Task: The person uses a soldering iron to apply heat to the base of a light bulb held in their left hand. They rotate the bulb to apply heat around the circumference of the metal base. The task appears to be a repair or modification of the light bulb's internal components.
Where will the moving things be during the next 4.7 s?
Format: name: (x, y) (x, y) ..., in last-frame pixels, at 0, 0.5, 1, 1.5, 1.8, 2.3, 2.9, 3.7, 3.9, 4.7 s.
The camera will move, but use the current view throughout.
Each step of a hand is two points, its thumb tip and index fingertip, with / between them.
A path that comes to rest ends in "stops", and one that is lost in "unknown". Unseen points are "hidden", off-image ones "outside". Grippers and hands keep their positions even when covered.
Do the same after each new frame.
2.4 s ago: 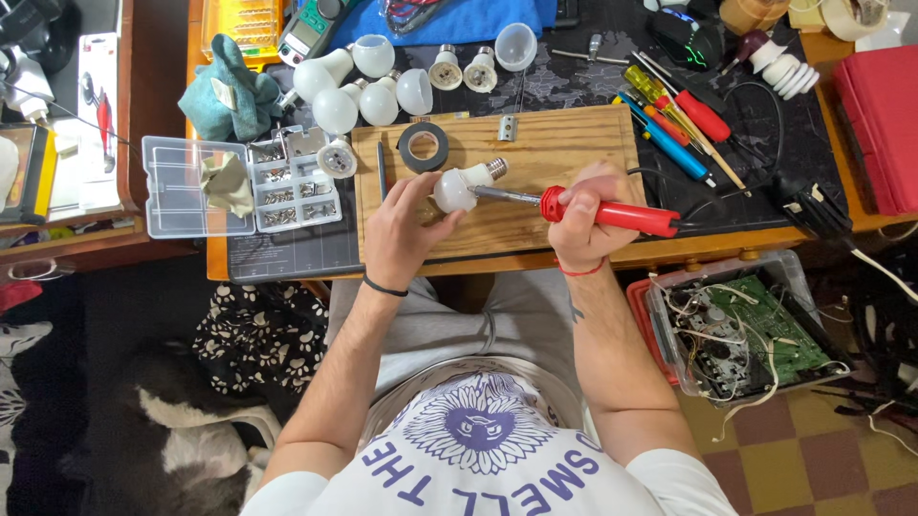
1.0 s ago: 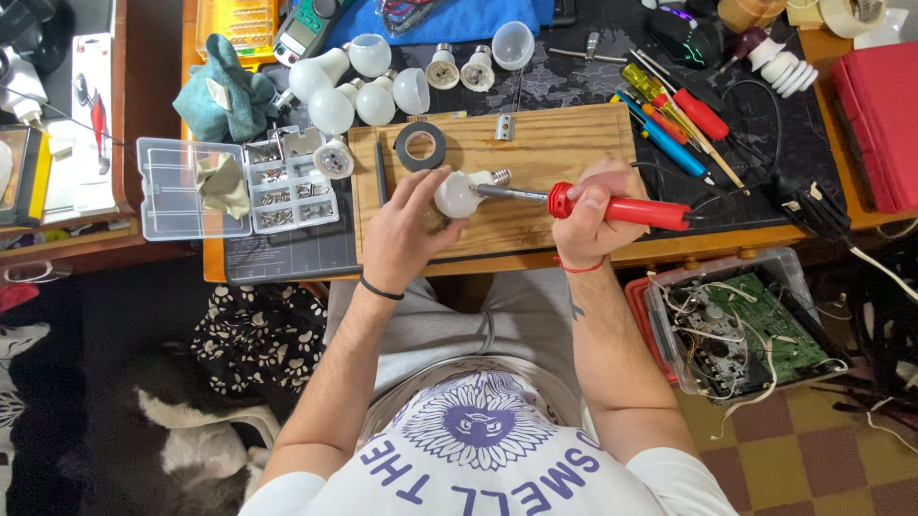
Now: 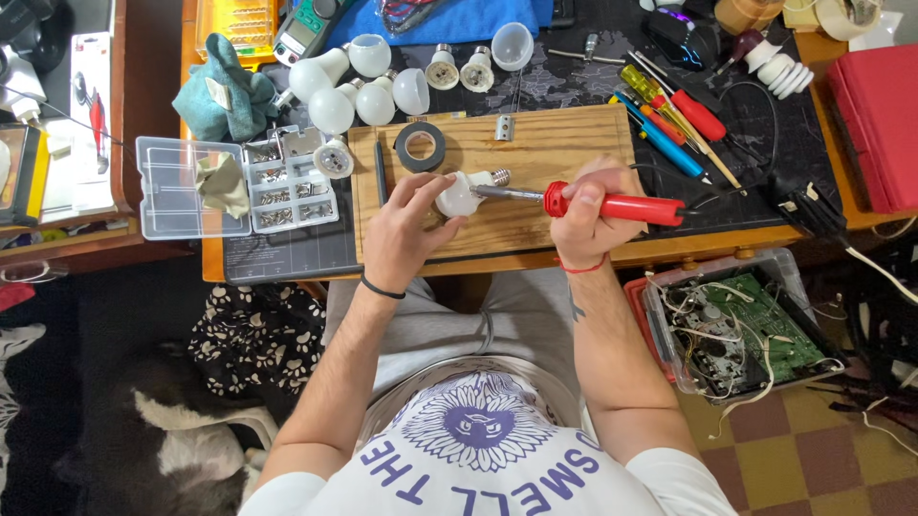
red-handled soldering iron: (579, 202) (586, 204) (587, 203) (590, 203) (596, 201) (606, 174) (601, 188) (580, 203) stops
right hand: (590, 180)/(576, 196) (598, 183)/(583, 200) (601, 180)/(583, 196) (606, 178)/(589, 197) (611, 177)/(595, 195) (614, 158)/(616, 163) (602, 176)/(607, 173) (580, 190)/(581, 196) stops

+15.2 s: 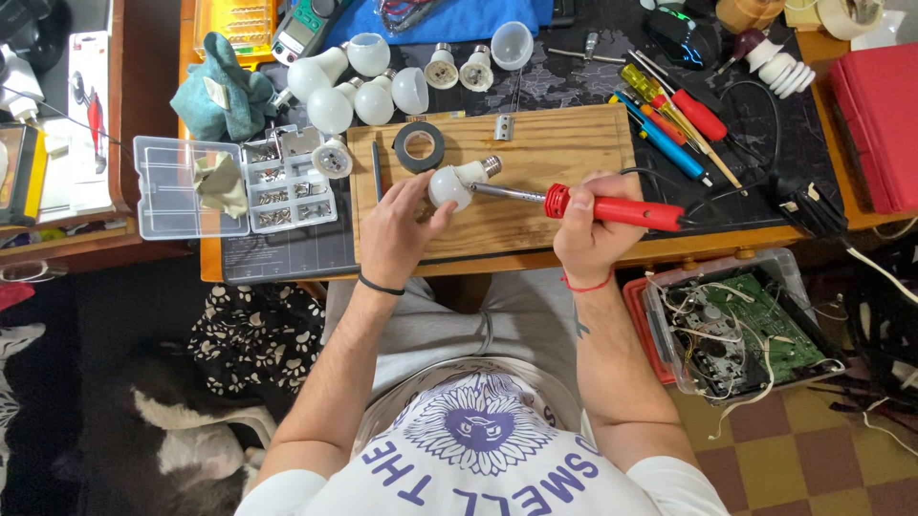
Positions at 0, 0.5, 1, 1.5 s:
red-handled soldering iron: (578, 205) (585, 205) (612, 197) (602, 171)
right hand: (580, 187)/(580, 199) (586, 187)/(586, 201) (633, 179)/(630, 189) (637, 170)/(629, 166)

